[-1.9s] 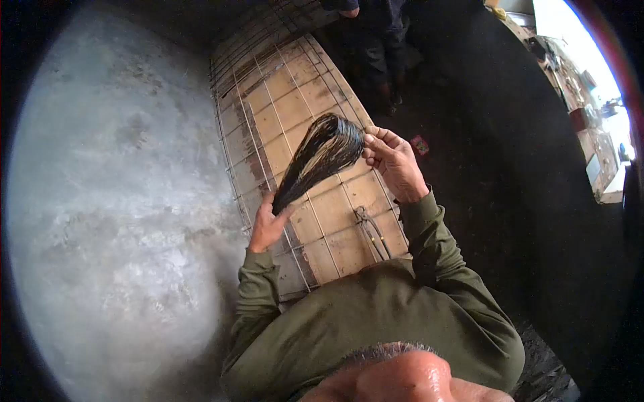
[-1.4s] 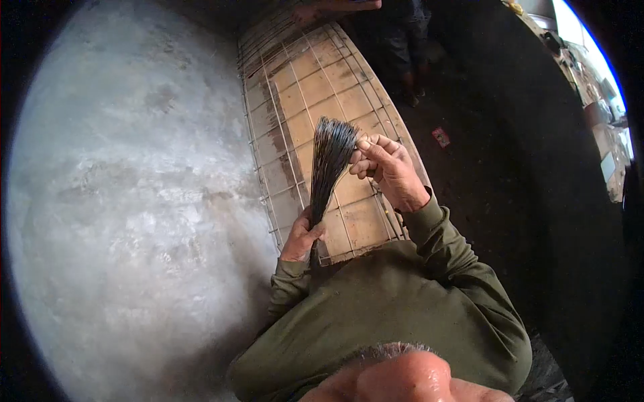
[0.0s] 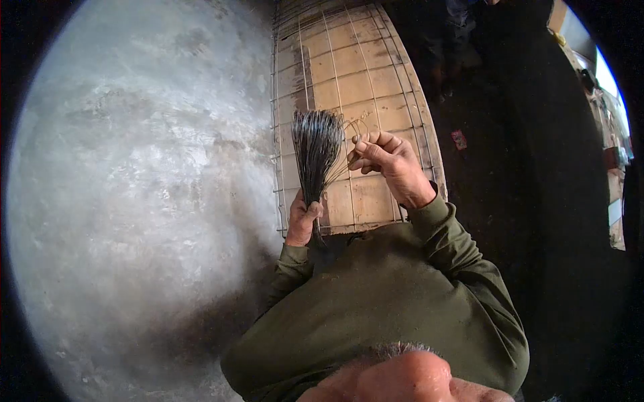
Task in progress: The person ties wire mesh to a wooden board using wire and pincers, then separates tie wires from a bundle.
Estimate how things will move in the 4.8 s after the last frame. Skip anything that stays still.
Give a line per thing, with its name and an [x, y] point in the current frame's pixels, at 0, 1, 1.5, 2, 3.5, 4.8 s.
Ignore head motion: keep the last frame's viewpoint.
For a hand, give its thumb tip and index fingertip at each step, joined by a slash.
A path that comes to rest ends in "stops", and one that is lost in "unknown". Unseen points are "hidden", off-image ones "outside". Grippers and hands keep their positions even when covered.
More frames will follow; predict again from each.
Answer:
large bundle of black tie wire: [315, 158] [320, 160] [341, 169] [332, 172] [331, 177] [293, 177]
few thin tie wire strands: [349, 146] [360, 160] [381, 160] [373, 178] [375, 164] [529, 133]
left hand: [317, 204]/[320, 190] [314, 200]/[309, 185] [318, 209]/[309, 191] [315, 211]/[305, 199] [312, 218]/[307, 206] [303, 198]/[287, 200]
right hand: [361, 144]/[358, 147] [377, 141]/[377, 150] [395, 134]/[395, 144] [390, 159]/[393, 159] [392, 130]/[397, 136] [594, 131]/[591, 119]

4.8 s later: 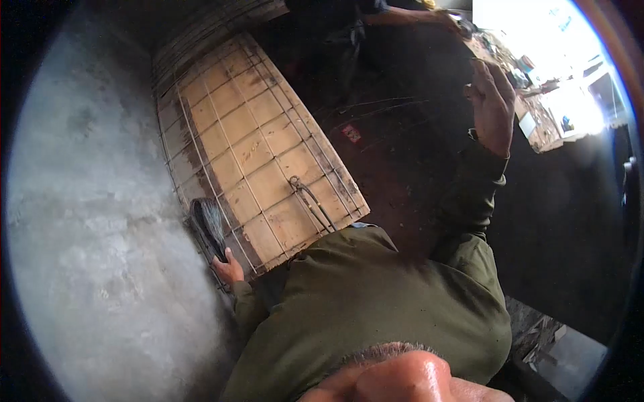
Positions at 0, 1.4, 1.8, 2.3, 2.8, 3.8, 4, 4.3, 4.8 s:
few thin tie wire strands: [413, 100] [235, 220] [230, 220] [273, 188] [273, 196] [225, 186] [211, 198] [218, 201] [273, 214]
left hand: [227, 248]/[214, 255] [222, 212]/[235, 212] [211, 209]/[224, 206] [254, 187]/[265, 186] [258, 195]/[268, 193] [234, 193]/[242, 192] [220, 210]/[228, 204] [211, 231]/[232, 202] [237, 216]/[269, 212]
right hand: [477, 69]/[471, 61] [379, 245]/[397, 213] [395, 290]/[399, 272] [406, 269]/[415, 249] [396, 218]/[405, 196] [404, 243]/[389, 248] [403, 240]/[408, 225] [388, 198]/[392, 169] [286, 216]/[286, 183]

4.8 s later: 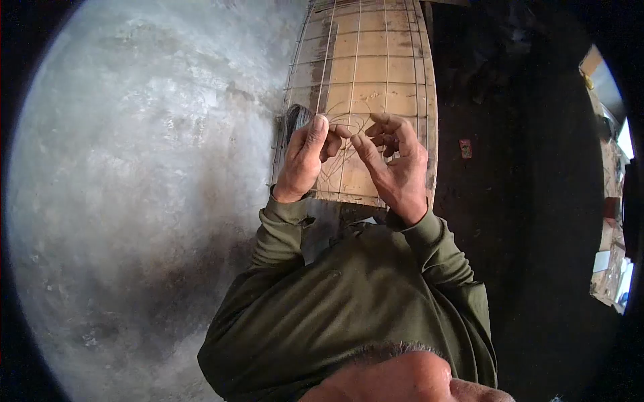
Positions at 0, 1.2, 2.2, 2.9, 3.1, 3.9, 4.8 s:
few thin tie wire strands: [347, 136] [214, 127] [523, 195] [522, 184] [552, 186] [471, 178] [386, 185]
left hand: [318, 116]/[346, 135] [173, 104]/[189, 94] [293, 98]/[274, 97] [525, 171]/[526, 160] [541, 177]/[539, 176] [474, 172]/[470, 166] [389, 182]/[387, 176]
right hand: [356, 143]/[373, 120] [607, 259]/[614, 249] [601, 244]/[605, 230] [552, 178]/[551, 164] [555, 215]/[552, 200] [468, 262]/[468, 258] [383, 300]/[385, 299]

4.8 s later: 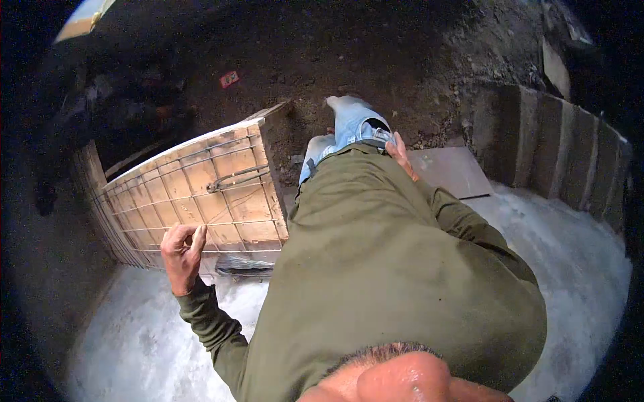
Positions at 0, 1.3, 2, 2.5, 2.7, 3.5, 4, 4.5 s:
few thin tie wire strands: [206, 229] [277, 9] hidden hidden hidden hidden outside hidden
left hand: [202, 228]/[197, 235] [334, 76]/[320, 86] [360, 95]/[351, 106] [363, 123]/[360, 132] [357, 132]/[354, 141] [361, 84]/[362, 96] [429, 18]/[430, 17] [452, 10]/[467, 14]
right hand: [387, 143]/[393, 132] [431, 119]/[413, 126] [430, 94]/[436, 98] [403, 103]/[416, 97] [410, 102]/[413, 97] [461, 39]/[467, 51] [472, 133]/[463, 17] [495, 108]/[501, 1]

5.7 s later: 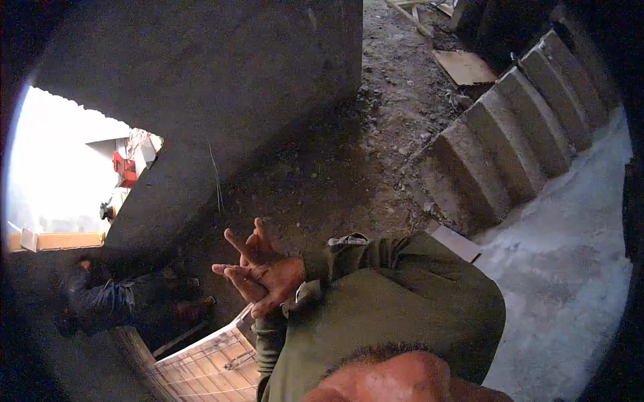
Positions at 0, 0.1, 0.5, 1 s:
few thin tie wire strands: [219, 196] [217, 194] [230, 199] [248, 205]

